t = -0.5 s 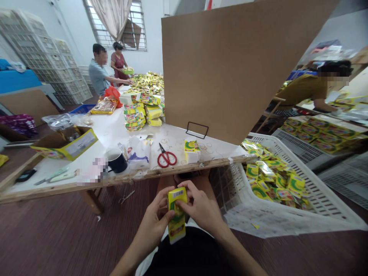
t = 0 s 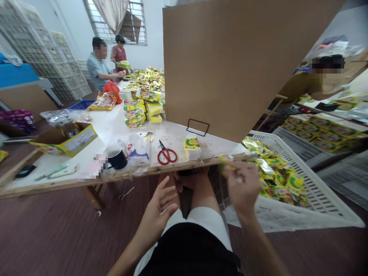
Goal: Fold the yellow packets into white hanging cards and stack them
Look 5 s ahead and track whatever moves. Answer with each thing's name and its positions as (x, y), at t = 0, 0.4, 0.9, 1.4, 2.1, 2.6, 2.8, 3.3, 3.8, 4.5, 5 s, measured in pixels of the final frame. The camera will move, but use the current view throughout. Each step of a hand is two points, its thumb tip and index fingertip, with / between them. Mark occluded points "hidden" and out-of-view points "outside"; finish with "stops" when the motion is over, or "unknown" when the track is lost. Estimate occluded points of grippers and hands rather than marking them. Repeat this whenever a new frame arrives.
yellow-green packet card: (191, 143) (191, 144) (191, 144) (162, 182) (173, 196) (177, 193) (181, 204) (180, 212) (180, 211) (177, 220) hidden
left hand: (176, 202)/(168, 180) (180, 202)/(178, 188) (175, 193)/(178, 188) (155, 180)/(166, 178) (168, 191)/(173, 187) (174, 197)/(162, 177) (177, 206)/(172, 185) (177, 206)/(174, 188) (178, 206)/(175, 186) (176, 202)/(177, 192) (179, 202)/(180, 193)
right hand: (229, 169)/(228, 163) (186, 149)/(190, 144) (185, 151)/(190, 143) (169, 201)/(165, 202) (180, 191)/(180, 178) (181, 190)/(182, 179) (186, 192)/(182, 187) (190, 189)/(183, 191) (180, 200)/(178, 186) (178, 197)/(176, 197) (202, 149)/(206, 143)

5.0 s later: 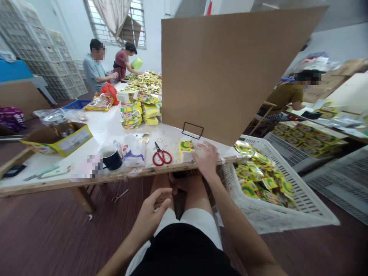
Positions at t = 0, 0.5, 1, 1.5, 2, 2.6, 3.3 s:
yellow-green packet card: (186, 146) (172, 161) (167, 194) (167, 191) (176, 209) (172, 208) (170, 208)
left hand: (171, 200)/(173, 192) (156, 182)/(165, 181) (165, 193)/(166, 185) (166, 194)/(168, 188) (172, 209)/(168, 194) (170, 204)/(170, 185) (170, 203)/(168, 186)
right hand: (196, 151)/(199, 145) (176, 172)/(172, 173) (172, 190)/(170, 180) (173, 190)/(172, 191) (180, 190)/(178, 195) (175, 197)/(173, 185) (174, 197)/(173, 185)

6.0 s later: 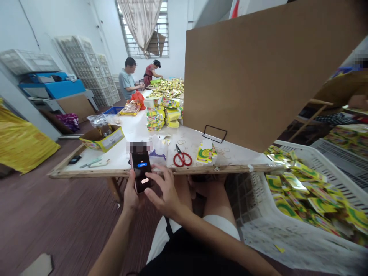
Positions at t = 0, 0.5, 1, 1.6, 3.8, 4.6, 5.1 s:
smartphone in pink case: (141, 169) (141, 171) (141, 171) (143, 171) (119, 164) (122, 166) (122, 166)
yellow-green packet card: (204, 153) (204, 153) (204, 153) (204, 153) (206, 153) (177, 193) (182, 186)
left hand: (133, 169)/(147, 166) (132, 170)/(148, 168) (135, 172)/(145, 165) (137, 172)/(146, 166) (124, 161)/(114, 157) (173, 184)/(179, 180) (181, 190)/(176, 176)
right hand: (146, 191)/(146, 175) (150, 194)/(148, 180) (151, 195)/(149, 181) (153, 190)/(154, 174) (210, 161)/(205, 154) (182, 188)/(186, 169) (186, 186)/(183, 185)

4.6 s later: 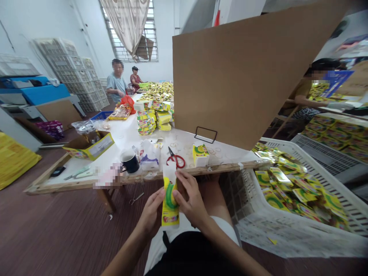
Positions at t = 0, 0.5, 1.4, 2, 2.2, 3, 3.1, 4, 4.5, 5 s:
yellow-green packet card: (170, 199) (175, 191) (181, 209) (181, 208) (180, 208) hidden hidden hidden hidden hidden
yellow-green packet card: (200, 150) (200, 150) (200, 150) (200, 150) (200, 150) (201, 151) (200, 152) (181, 175) (171, 193) (176, 197)
left hand: (165, 190)/(171, 185) (174, 195)/(169, 180) (178, 206)/(176, 188) (180, 205)/(178, 186) (178, 204)/(175, 186) (184, 208)/(184, 193) (183, 208)/(183, 193) (170, 189)/(181, 187) (161, 184)/(181, 187) (175, 194)/(179, 190)
right hand: (175, 193)/(178, 173) (179, 190)/(176, 189) (187, 191)/(181, 189) (182, 199)/(182, 186) (184, 195)/(180, 185) (201, 160)/(203, 151) (200, 159)/(200, 153) (194, 186)/(188, 183) (182, 217)/(176, 212) (181, 193)/(180, 183)

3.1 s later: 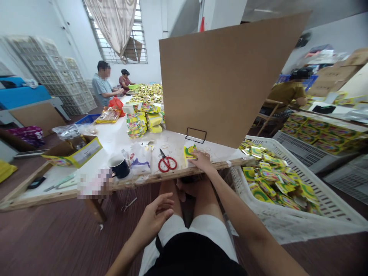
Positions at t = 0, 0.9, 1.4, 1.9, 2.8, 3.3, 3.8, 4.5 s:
yellow-green packet card: (190, 153) (170, 176) (160, 196) (165, 199) (174, 208) (174, 211) (172, 209) (176, 213)
left hand: (173, 209)/(174, 195) (160, 191)/(171, 189) (151, 188)/(171, 189) (164, 197)/(169, 192) (172, 209)/(166, 186) (172, 209)/(171, 191) (170, 208)/(170, 190) (173, 206)/(170, 189)
right hand: (190, 159)/(190, 154) (183, 187)/(178, 184) (172, 219)/(166, 215) (171, 195)/(170, 185) (181, 193)/(178, 188) (176, 201)/(173, 189) (177, 201)/(174, 189) (178, 197)/(175, 191)

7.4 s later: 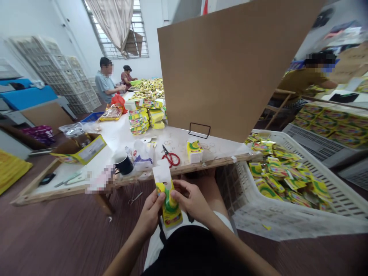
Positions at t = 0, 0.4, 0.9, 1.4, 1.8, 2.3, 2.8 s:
yellow-green packet card: (167, 198) (172, 189) (179, 209) (177, 205) (177, 205) (181, 210) (192, 195)
left hand: (167, 194)/(171, 186) (170, 195)/(165, 180) (176, 212)/(172, 196) (174, 202)/(172, 186) (176, 203)/(174, 186) (180, 203)/(178, 187) (183, 201)/(175, 180)
right hand: (171, 192)/(168, 185) (176, 186)/(177, 179) (182, 191)/(181, 195) (182, 192)/(178, 186) (181, 197)/(181, 186) (181, 192)/(179, 188) (197, 180)/(194, 176)

